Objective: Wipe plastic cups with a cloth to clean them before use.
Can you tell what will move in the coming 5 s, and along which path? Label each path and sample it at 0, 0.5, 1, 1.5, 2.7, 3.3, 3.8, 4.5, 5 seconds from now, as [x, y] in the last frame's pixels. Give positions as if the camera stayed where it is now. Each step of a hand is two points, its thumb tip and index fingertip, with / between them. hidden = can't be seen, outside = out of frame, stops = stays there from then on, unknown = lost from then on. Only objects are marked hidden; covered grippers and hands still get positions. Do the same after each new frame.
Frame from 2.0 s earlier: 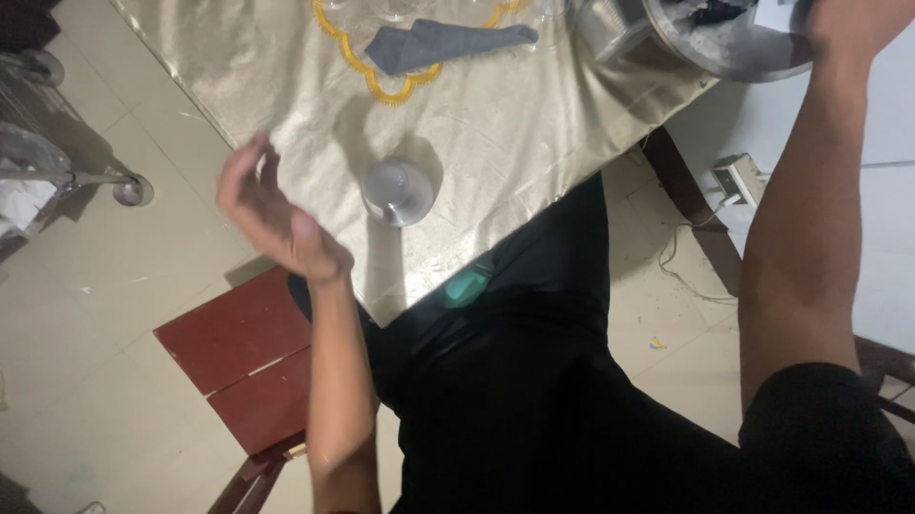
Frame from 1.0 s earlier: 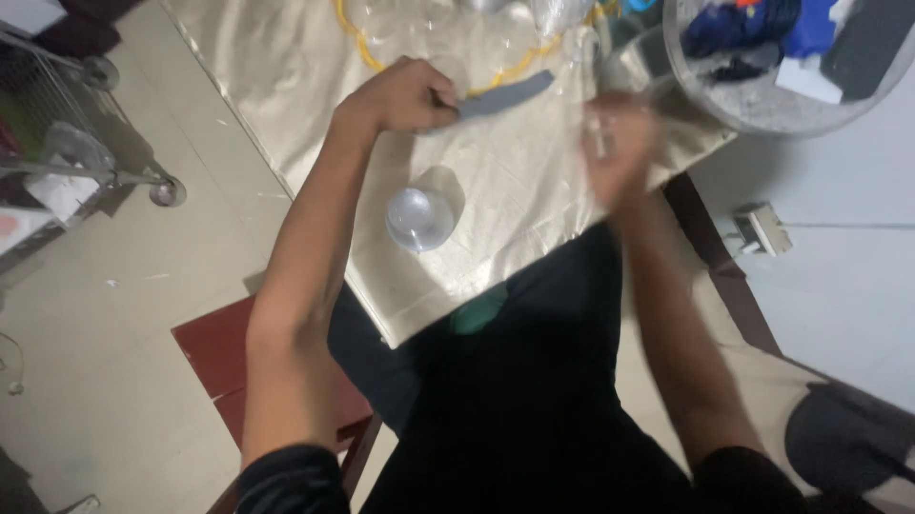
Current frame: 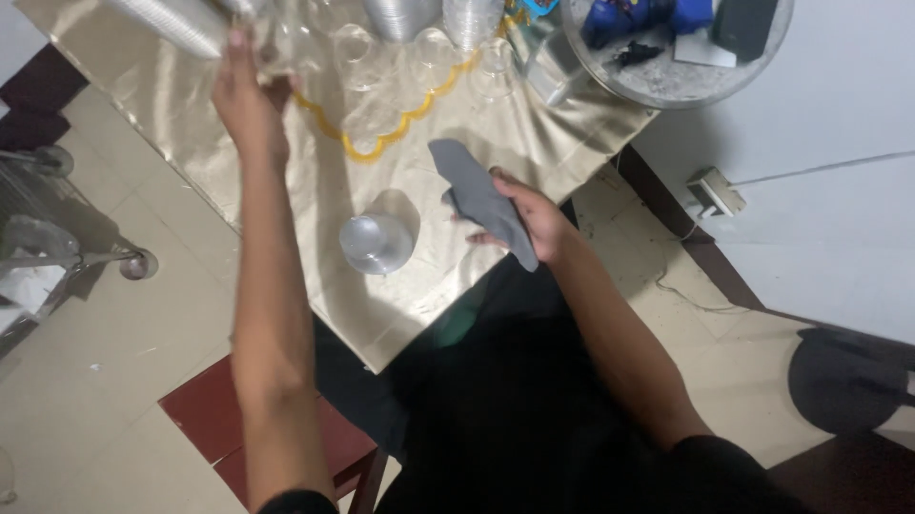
gray cloth: [483, 200] [366, 261] [348, 393] [478, 365] [409, 385] [390, 504] [376, 413] [401, 258] [379, 243]
clear plastic cup: [276, 60] [350, 229] [360, 326] [470, 305] [406, 378] [418, 488] [278, 351] [357, 282] [361, 265]
left hand: [244, 37]/[252, 32] [302, 208]/[363, 177] [332, 306]/[347, 266] [437, 264]/[460, 242] [428, 399]/[408, 348] [490, 506]/[443, 467] [219, 329]/[246, 310] [403, 276]/[357, 240] [412, 286]/[343, 237]
right hand: [499, 177]/[468, 175] [410, 244]/[398, 210] [380, 342]/[375, 336] [488, 303]/[495, 300] [451, 353]/[453, 360] [472, 468]/[427, 426] [497, 338]/[485, 348] [441, 271]/[450, 234] [491, 228]/[499, 192]

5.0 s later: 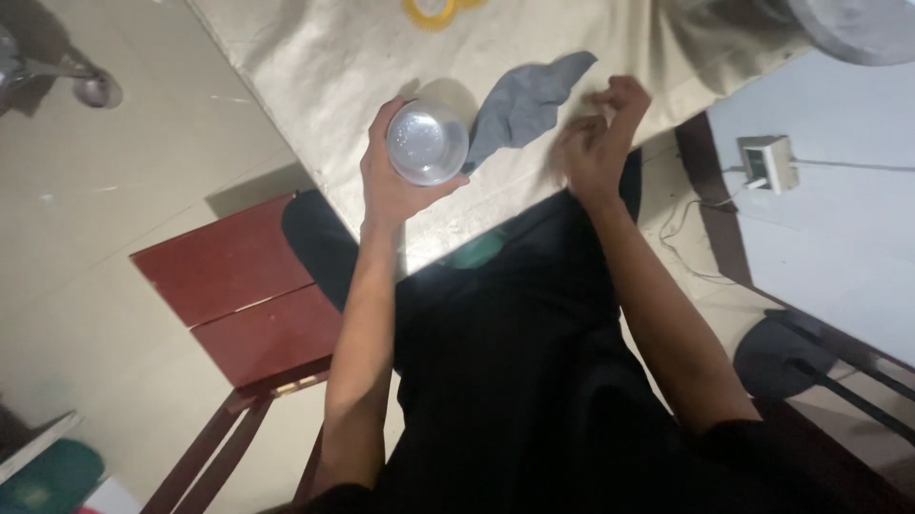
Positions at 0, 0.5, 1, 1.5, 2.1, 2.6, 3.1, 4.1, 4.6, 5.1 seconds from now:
gray cloth: [525, 104] [525, 104] [525, 104] [525, 104] [528, 122] [495, 264] [483, 284] [507, 275] [476, 308] [469, 300]
clear plastic cup: [426, 143] [421, 161] stops
clear plastic cup: hidden hidden [757, 27] [534, 201] [483, 268] [504, 231] [491, 266] [499, 262] [469, 298] [459, 288]
left hand: [467, 183]/[398, 101] [451, 193]/[372, 98] [308, 182]/[285, 134] [604, 275]/[561, 138] [536, 301]/[454, 221] [517, 259]/[519, 188] [451, 254]/[500, 225] [503, 247]/[505, 230] [490, 313]/[463, 291] [488, 291]/[463, 267]
right hand: [569, 135]/[598, 91] outside [866, 6]/outside [589, 180]/[493, 215] [514, 134]/[529, 115] [511, 262]/[494, 249] [499, 305]/[490, 290] [517, 266]/[514, 260] [496, 384]/[454, 301] [515, 309]/[464, 259]

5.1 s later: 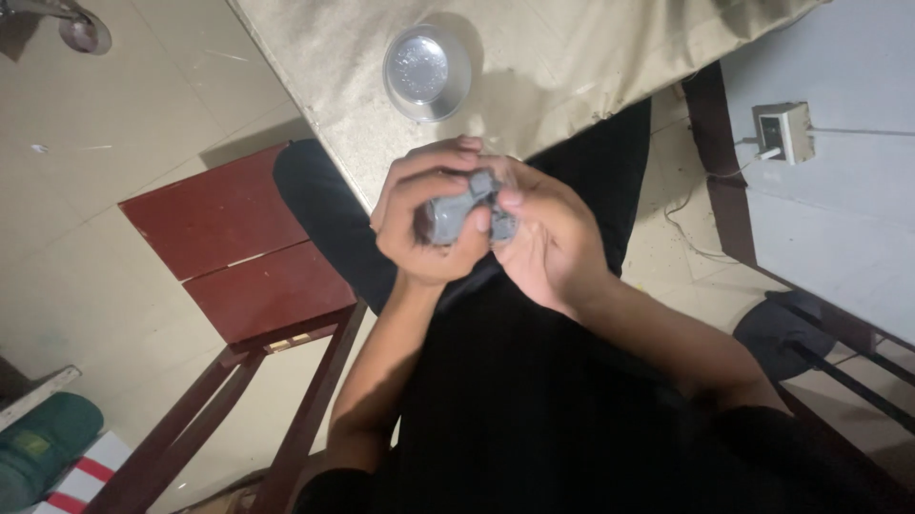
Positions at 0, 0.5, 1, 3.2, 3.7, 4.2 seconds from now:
gray cloth: [465, 211] [493, 200] [535, 184] [549, 40] [550, 37] [729, 9]
clear plastic cup: [455, 211] [438, 203] [417, 179] outside stops
left hand: [485, 201]/[459, 176] [407, 163]/[419, 154] [352, 146]/[378, 137] unknown
right hand: [514, 218]/[459, 176] [402, 305]/[424, 216] [548, 174]/[555, 138] [538, 57]/[549, 36] [539, 53]/[550, 31] [673, 58]/[693, 34]

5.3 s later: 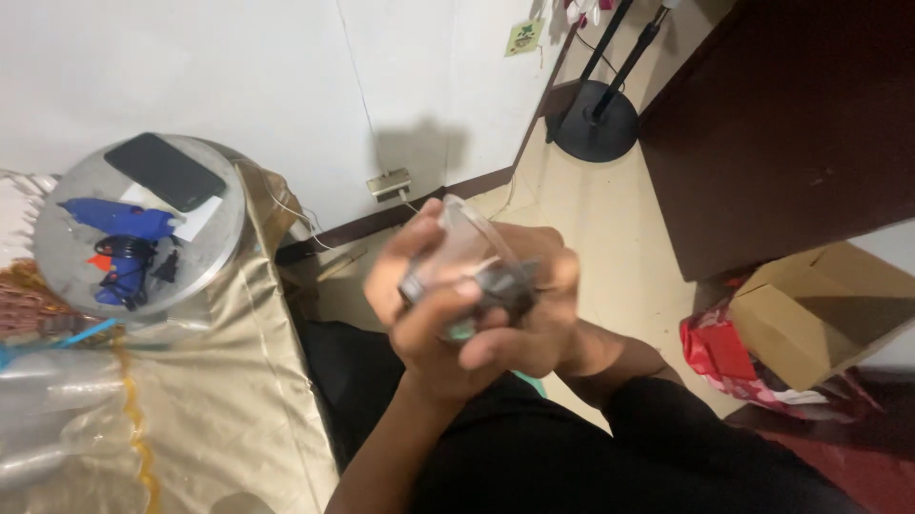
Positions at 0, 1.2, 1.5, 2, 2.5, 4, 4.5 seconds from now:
gray cloth: [493, 293] [498, 289] [452, 307] [415, 267] [381, 344] [381, 383] [384, 379]
clear plastic cup: [455, 264] [438, 276] [411, 324] [360, 417] outside [359, 486] [358, 490]
left hand: [506, 316]/[462, 290] [443, 302]/[399, 260] [434, 343]/[378, 315] [430, 422]/[337, 434] [338, 510]/outside [401, 436]/[323, 505] [387, 440]/[325, 509]
right hand: [470, 369]/[444, 285] [447, 319]/[477, 293] [447, 301]/[478, 309] [413, 202]/[436, 255] [362, 318]/[393, 317] [377, 386]/[391, 374] [379, 383]/[392, 371]

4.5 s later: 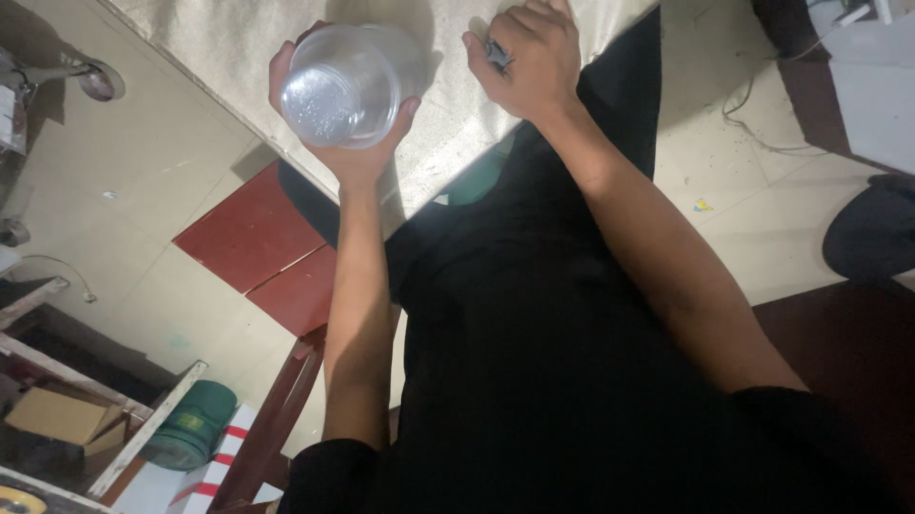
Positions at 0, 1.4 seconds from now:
gray cloth: [497, 54] [479, 11]
clear plastic cup: [336, 91] [368, 56]
left hand: [415, 100]/[285, 54] [361, 145]/[264, 88]
right hand: [474, 36]/[499, 51] outside

